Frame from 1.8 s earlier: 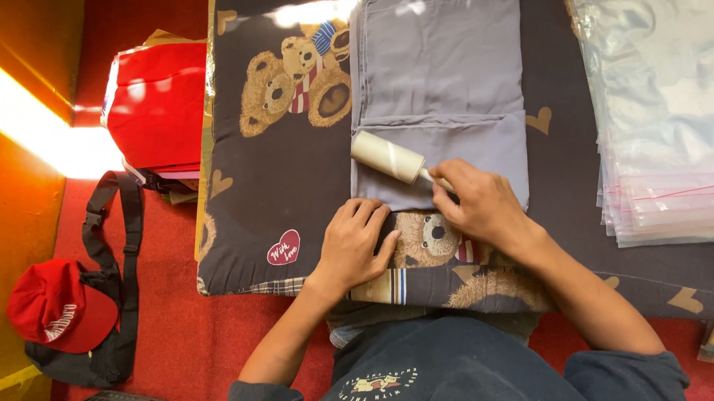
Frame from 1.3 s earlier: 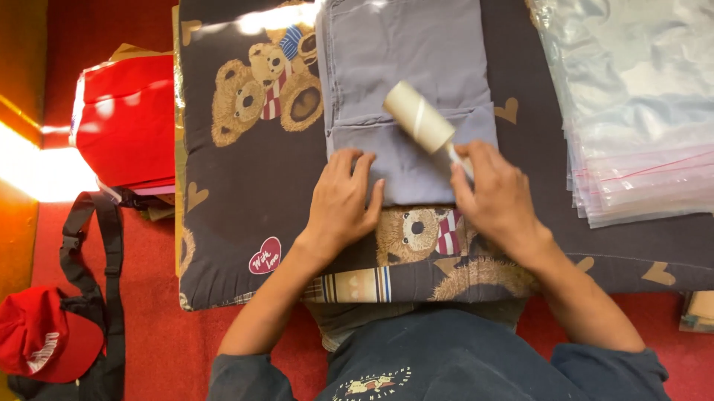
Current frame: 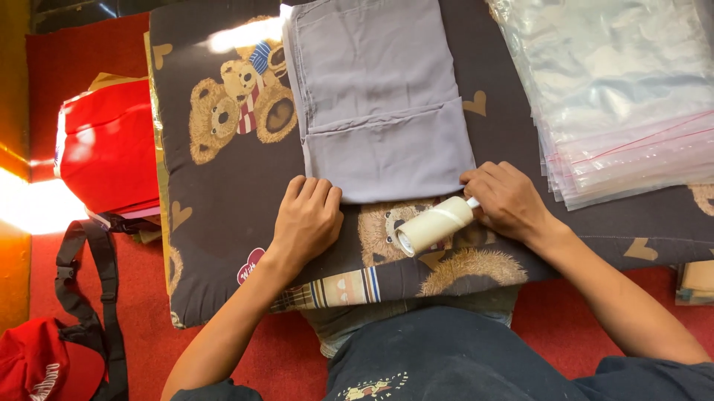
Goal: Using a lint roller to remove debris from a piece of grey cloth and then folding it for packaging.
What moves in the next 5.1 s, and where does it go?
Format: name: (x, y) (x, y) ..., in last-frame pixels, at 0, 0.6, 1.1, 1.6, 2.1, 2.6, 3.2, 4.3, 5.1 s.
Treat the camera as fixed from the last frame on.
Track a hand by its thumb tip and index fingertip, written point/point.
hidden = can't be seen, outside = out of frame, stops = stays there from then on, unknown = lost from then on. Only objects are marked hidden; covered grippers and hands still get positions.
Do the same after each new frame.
white lint roller: (443, 221) (463, 218) (355, 164) (337, 43) (403, 36) (374, 74) (381, 53) (439, 46) (458, 55)
grey cloth: (379, 98) (386, 146) stops
left hand: (328, 207)/(330, 201) (344, 267)/(340, 266) (338, 214)/(341, 203) (335, 211)/(337, 202) (303, 77)/(289, 85) (300, 73)/(293, 81) (302, 82)/(287, 71) (345, 99)/(331, 59) (343, 97)/(330, 57)
right hand: (469, 193)/(473, 194) (491, 246)/(496, 235) (387, 164)/(392, 148) (369, 57)/(379, 43) (428, 61)/(439, 60) (411, 100)/(414, 86) (413, 86)/(417, 77) (461, 85)/(469, 75) (482, 92)/(492, 86)

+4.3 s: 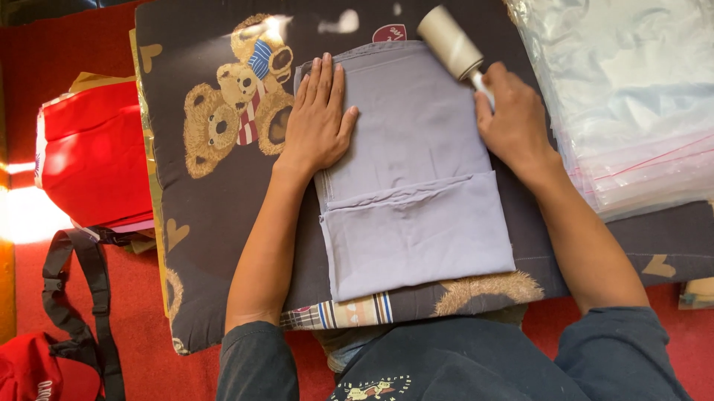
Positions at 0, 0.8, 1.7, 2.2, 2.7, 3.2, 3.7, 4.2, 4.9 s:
white lint roller: (457, 52) (479, 63) (455, 98) (451, 158) (467, 160) (469, 117) (385, 138) (361, 197) (342, 125)
left hand: (355, 108)/(340, 64) (353, 106)/(339, 63) (348, 108)/(327, 67) (348, 108)/(328, 66) (349, 110)/(327, 67) (330, 96)/(330, 76) (293, 83)/(329, 105) (275, 81)/(318, 89) (252, 91)/(281, 83)
right hand: (480, 94)/(489, 84) (504, 103)/(514, 97) (486, 130)/(494, 120) (494, 177)/(497, 169) (511, 182)/(519, 174) (510, 148)/(518, 139) (425, 139)/(430, 127) (405, 187)/(405, 176) (382, 125)/(385, 110)

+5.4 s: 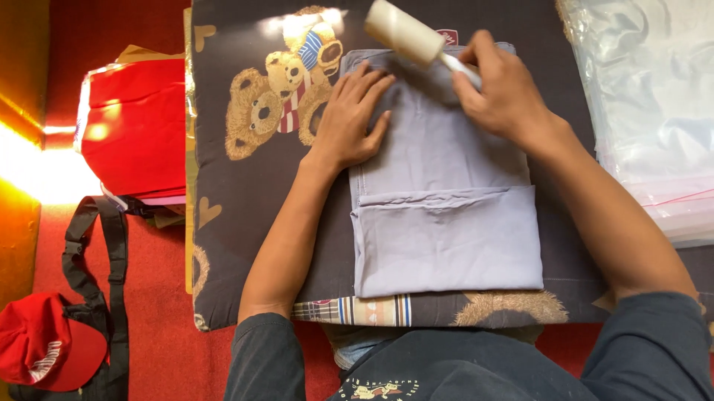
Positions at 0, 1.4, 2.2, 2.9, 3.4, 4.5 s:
white lint roller: (416, 39) (489, 132) (448, 222) (418, 278) (530, 233) (490, 21)
left hand: (388, 114)/(391, 81) (384, 111)/(377, 73) (399, 127)/(399, 108) (436, 210)/(426, 152) (436, 198)/(426, 150) (369, 97)/(365, 60)
right hand: (456, 78)/(468, 67) (529, 171)/(541, 155) (498, 246)/(500, 236) (462, 307)/(464, 297) (548, 286)/(556, 284) (505, 82)/(519, 63)

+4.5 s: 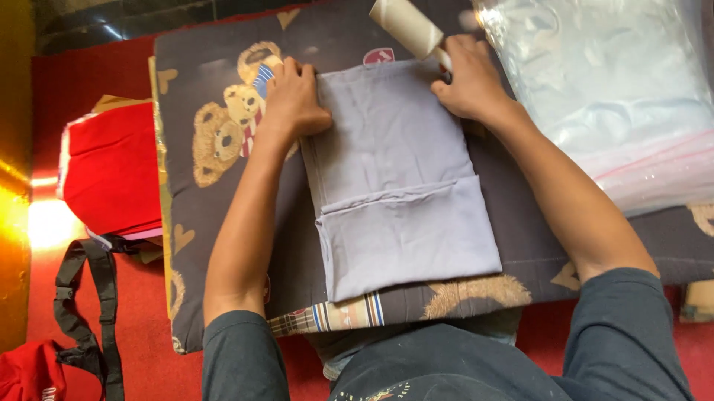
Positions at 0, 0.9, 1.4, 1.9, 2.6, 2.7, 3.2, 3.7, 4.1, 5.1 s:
white lint roller: (415, 33) (453, 116) hidden hidden (484, 216) (478, 226) (484, 238) (494, 210) (365, 170) (387, 243)
grey cloth: (396, 176) (404, 199) (356, 43) outside (390, 115) (392, 123) (394, 142) stops
left hand: (318, 112)/(312, 80) (318, 183)/(310, 182) (307, 82)/(293, 73) unknown
right hand: (438, 84)/(448, 66) (511, 177)/(510, 162) unknown

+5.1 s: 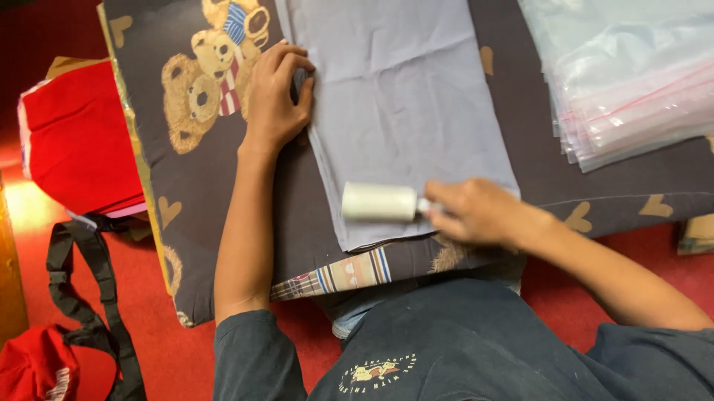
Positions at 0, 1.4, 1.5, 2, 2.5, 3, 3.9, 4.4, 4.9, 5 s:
white lint roller: (393, 204) (449, 215) (464, 200) (472, 163) (500, 82) (448, 97) (465, 27) (380, 135) (349, 124) (348, 155)
left hand: (309, 78)/(309, 69) (377, 186)/(376, 146) (376, 186)/(375, 147) (374, 186)/(375, 145) (373, 186)/(373, 147) (372, 187)/(372, 147) (372, 187)/(370, 148) (382, 204)/(370, 207) (376, 205)/(367, 209) (376, 204)/(368, 209)
right hand: (429, 214)/(434, 206) (480, 252)/(483, 243) (488, 241)/(492, 230) (508, 202)/(513, 191) (524, 128)/(530, 114) (482, 126)/(485, 116) (493, 63)/(506, 55) (418, 138)/(426, 120) (391, 124)/(396, 99) (386, 148)/(386, 126)

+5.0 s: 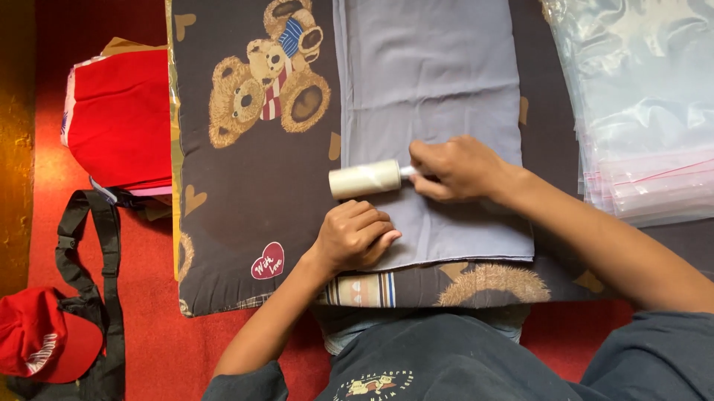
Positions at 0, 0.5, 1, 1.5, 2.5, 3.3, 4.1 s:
white lint roller: (377, 177) (390, 48) (373, 161) (403, 242) (484, 99) (522, 196) (498, 286)
left hand: (399, 230)/(389, 233) (407, 214)/(384, 219) (355, 49)/(378, 69) (384, 85)/(387, 68) (409, 116)/(403, 71) (429, 142)/(415, 92) (385, 280)/(402, 248)
right hand: (415, 177)/(418, 156) (420, 75)/(437, 60) (408, 177)/(419, 163) (446, 255)/(451, 241) (503, 134)/(515, 128) (529, 241)/(538, 239) (535, 262)/(532, 261)

